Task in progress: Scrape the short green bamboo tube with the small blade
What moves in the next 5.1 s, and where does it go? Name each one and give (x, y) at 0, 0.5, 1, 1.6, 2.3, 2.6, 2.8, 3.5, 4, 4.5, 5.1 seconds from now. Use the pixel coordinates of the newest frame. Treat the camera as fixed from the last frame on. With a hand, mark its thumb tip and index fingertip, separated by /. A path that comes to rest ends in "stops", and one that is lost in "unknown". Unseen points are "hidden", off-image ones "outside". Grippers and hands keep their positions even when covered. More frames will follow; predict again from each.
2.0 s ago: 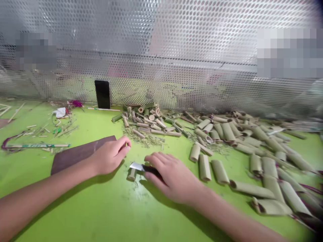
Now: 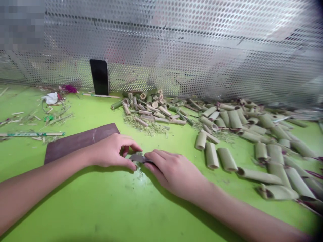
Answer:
left hand: (138, 173)/(140, 153) (139, 171)/(141, 154) (140, 172)/(141, 154) (142, 171)/(141, 154) (141, 172)/(141, 154) (141, 172)/(141, 154) (141, 171)/(141, 154) (141, 172)/(141, 154) (141, 168)/(145, 150) (139, 165)/(145, 152) (140, 165)/(144, 147)

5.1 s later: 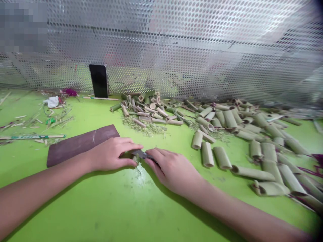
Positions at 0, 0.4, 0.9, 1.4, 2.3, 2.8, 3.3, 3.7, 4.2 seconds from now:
small knife with red handle: (146, 156) (146, 157) (147, 154) (145, 159) (144, 161) (143, 160) (146, 162) stops
left hand: (139, 165)/(143, 147) (141, 165)/(142, 149) (140, 166)/(141, 150) (140, 167)/(141, 150) (139, 167)/(140, 150) (139, 166)/(140, 155) stops
right hand: (146, 158)/(147, 159) (146, 160)/(147, 160) (146, 159)/(147, 160) (144, 160)/(146, 161) (144, 162)/(145, 163) (143, 163)/(145, 163) (145, 163)/(148, 166) stops

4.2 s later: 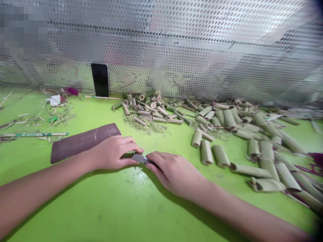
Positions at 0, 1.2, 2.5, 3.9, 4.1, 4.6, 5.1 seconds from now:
short green bamboo tube: (138, 158) (138, 157) (138, 157) (136, 152) (134, 144) (151, 145) (165, 133)
small knife with red handle: (147, 161) (147, 153) (147, 154) (150, 150) (156, 146) (173, 160) (182, 149)
left hand: (141, 164)/(142, 153) (142, 163)/(143, 149) (143, 164)/(144, 150) (138, 159)/(142, 146) (137, 151)/(138, 138) (143, 151)/(143, 123) (154, 147)/(163, 152)
right hand: (147, 163)/(148, 165) (148, 155)/(148, 156) (147, 157)/(147, 157) (153, 152)/(151, 152) (156, 148)/(154, 147) (151, 146)/(159, 154) (166, 131)/(175, 143)

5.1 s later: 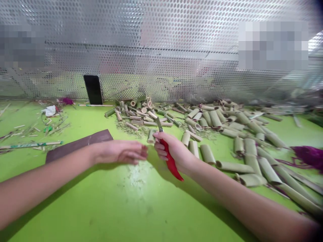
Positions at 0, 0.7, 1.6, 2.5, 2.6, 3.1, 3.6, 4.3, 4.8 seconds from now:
short green bamboo tube: (151, 136) (151, 135) (148, 140) (131, 164) (130, 164) (131, 163) (132, 162) (130, 164) (129, 165)
small knife with red handle: (167, 151) (167, 150) (161, 154) (141, 157) (140, 158) (138, 156) (138, 155) (139, 160) (138, 160)
left hand: (143, 150)/(152, 154) (127, 148)/(131, 156) (132, 168)/(122, 171) (137, 171)/(131, 160) (137, 171)/(133, 159) (137, 171)/(135, 158) (137, 170)/(134, 158) (134, 172)/(133, 159) (133, 174)/(133, 160)
right hand: (152, 134)/(162, 145) (152, 133)/(162, 143) (147, 138)/(156, 149) (142, 157)/(144, 160) (140, 160)/(142, 162) (138, 158)/(141, 159) (138, 158)/(141, 160) (138, 162)/(141, 164) (137, 164)/(141, 166)

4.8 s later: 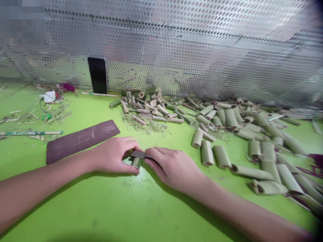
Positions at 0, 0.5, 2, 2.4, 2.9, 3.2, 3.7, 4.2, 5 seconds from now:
left hand: (141, 172)/(140, 157) (141, 173)/(139, 157) (140, 170)/(139, 161) (142, 168)/(136, 158) (140, 167)/(140, 160) (142, 166)/(137, 159) (142, 167)/(142, 160) (142, 168)/(142, 161) (144, 164)/(143, 157)

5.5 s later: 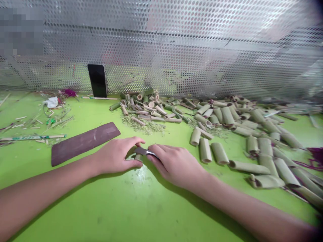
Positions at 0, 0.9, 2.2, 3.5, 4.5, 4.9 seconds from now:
left hand: (144, 164)/(144, 145) (150, 164)/(140, 156) (146, 164)/(140, 156) (145, 164)/(139, 154) (146, 165)/(142, 154) (146, 162)/(144, 150)
right hand: (149, 155)/(151, 157) (148, 160)/(152, 163) (149, 162)/(152, 166) (144, 159)/(148, 161) (147, 159)/(150, 162) (151, 162)/(152, 165)

